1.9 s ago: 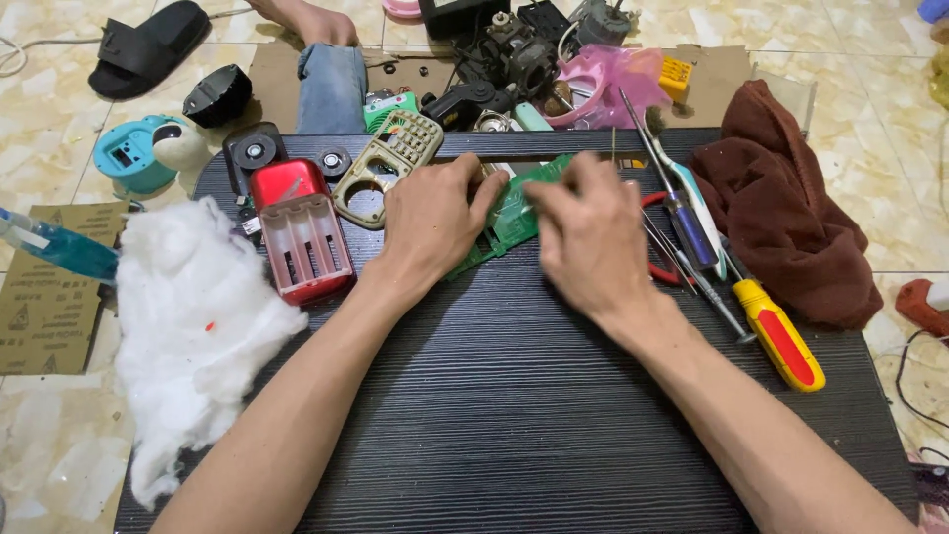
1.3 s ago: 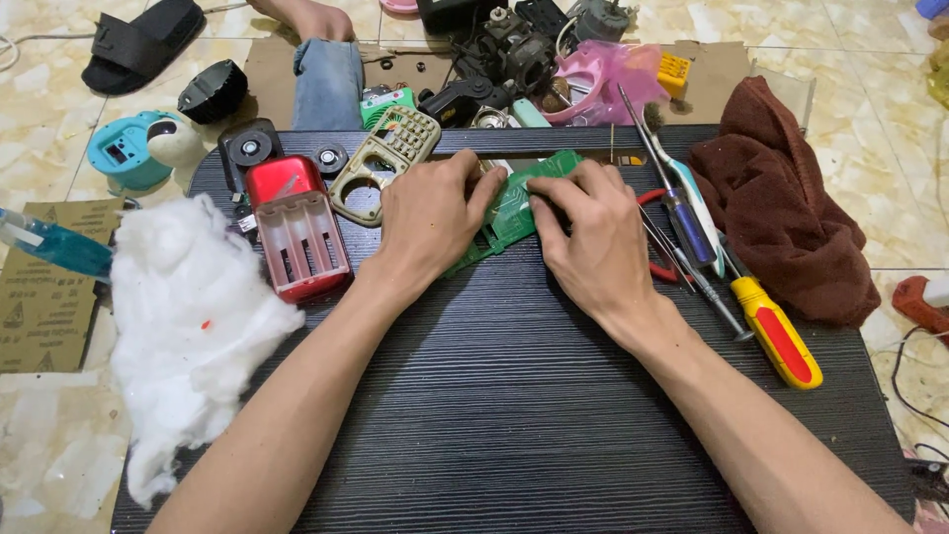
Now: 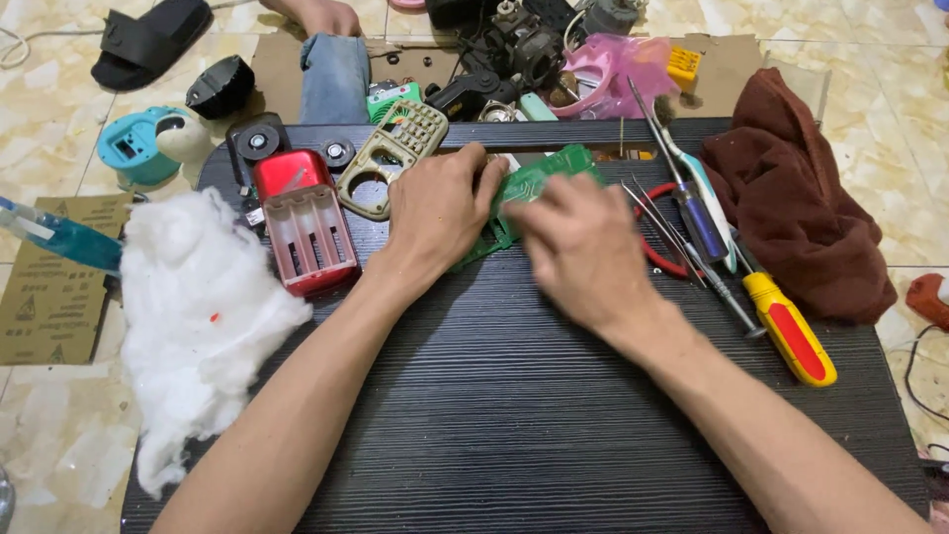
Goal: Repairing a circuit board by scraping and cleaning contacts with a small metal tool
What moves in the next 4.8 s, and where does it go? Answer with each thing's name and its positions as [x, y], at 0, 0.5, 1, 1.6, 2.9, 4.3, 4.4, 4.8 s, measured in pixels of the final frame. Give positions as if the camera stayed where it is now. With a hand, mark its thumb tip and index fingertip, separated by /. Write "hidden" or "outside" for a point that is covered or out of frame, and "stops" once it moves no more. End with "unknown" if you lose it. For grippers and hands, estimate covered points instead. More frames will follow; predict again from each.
metal tweezers: [663, 228] [663, 228] [663, 228] [663, 228] hidden hidden hidden [580, 270]
right hand: [522, 222]/[511, 216] [512, 227]/[502, 227] [509, 237]/[504, 232] [519, 225]/[515, 223] [603, 182]/[605, 180] [671, 213]/[670, 192] [672, 210]/[674, 185] [567, 219]/[558, 193]

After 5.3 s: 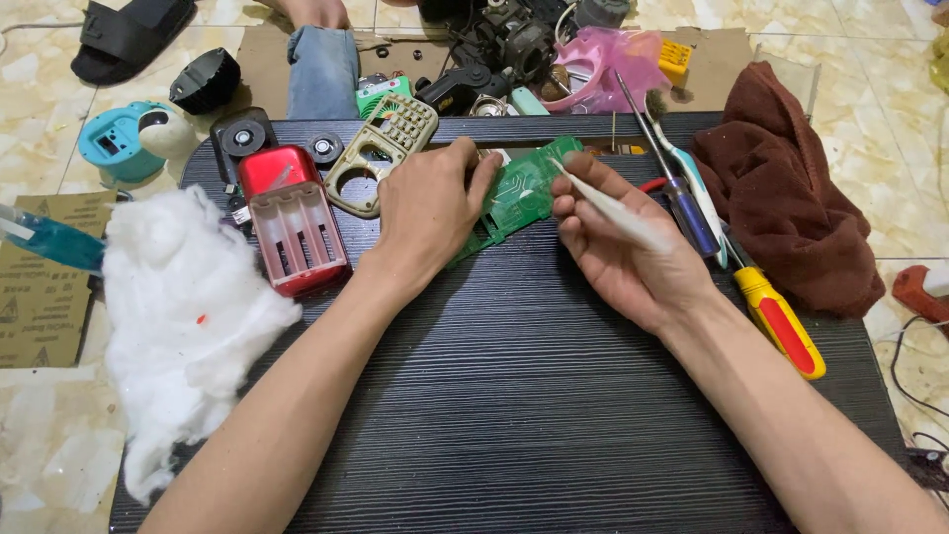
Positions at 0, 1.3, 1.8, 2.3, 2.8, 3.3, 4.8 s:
green circuit board: [520, 197] [504, 207] stops
metal tweezers: [611, 209] [570, 210] stops
right hand: [585, 207]/[567, 159] [516, 201]/[518, 189] [516, 206]/[517, 206] [520, 200]/[518, 206] [520, 201]/[518, 208] [516, 207]/[516, 215] [521, 200]/[520, 208]

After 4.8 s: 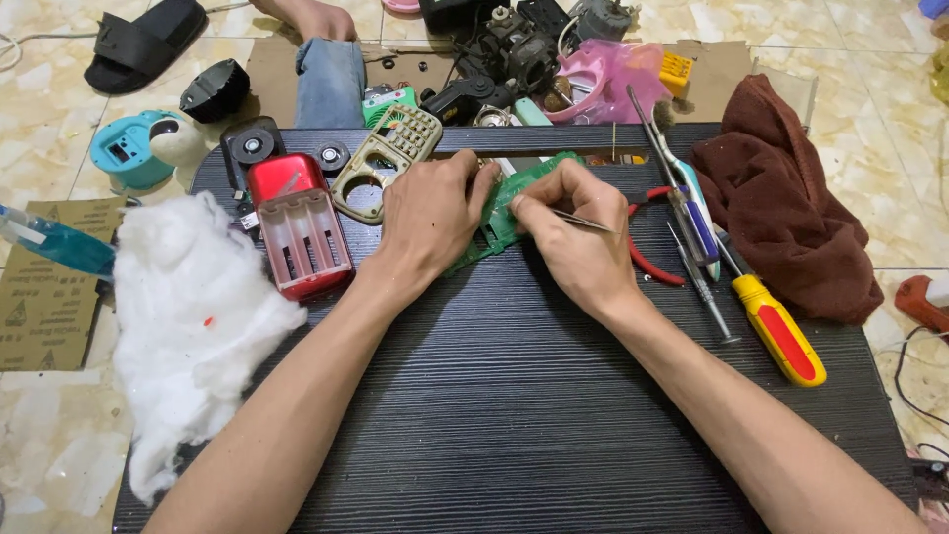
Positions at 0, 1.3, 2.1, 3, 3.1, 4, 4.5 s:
green circuit board: [503, 212] [501, 210] [522, 204] stops
metal tweezers: [571, 218] [565, 222] [599, 250] [635, 259] [615, 248] [641, 227] [645, 245]
red-handled pliers: [639, 239] [639, 239] [671, 245] [656, 224] [643, 219] [711, 227] [747, 241]
right hand: [520, 205]/[519, 213] [518, 208]/[518, 214] [553, 217]/[560, 222] [620, 268]/[603, 235] [599, 251]/[583, 234] [641, 212]/[631, 195] [604, 198]/[623, 186]

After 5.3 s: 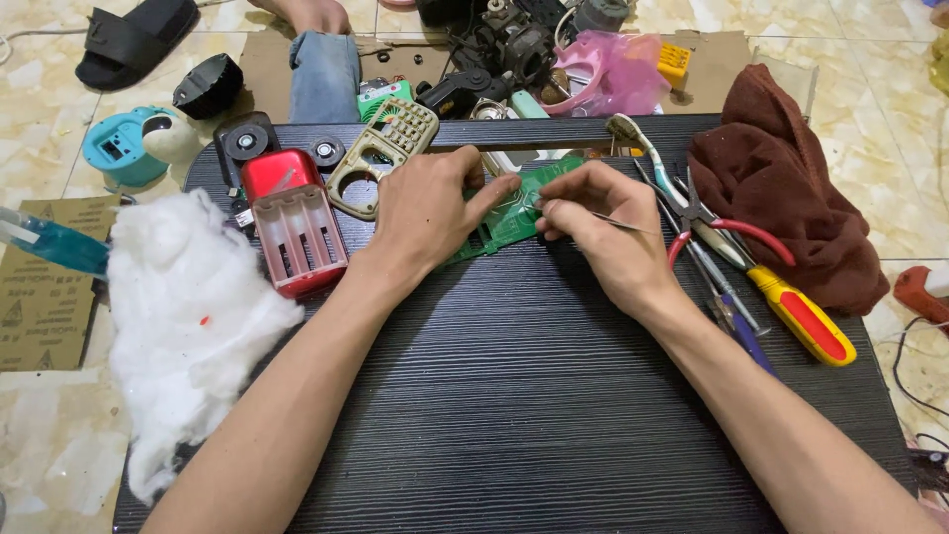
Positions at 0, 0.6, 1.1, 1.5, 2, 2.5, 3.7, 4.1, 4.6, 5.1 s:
green circuit board: [515, 211] [505, 222] stops
right hand: [550, 208]/[544, 193] [531, 216]/[531, 201] [528, 215]/[531, 199] [531, 212]/[539, 201] [531, 215]/[539, 205] stops

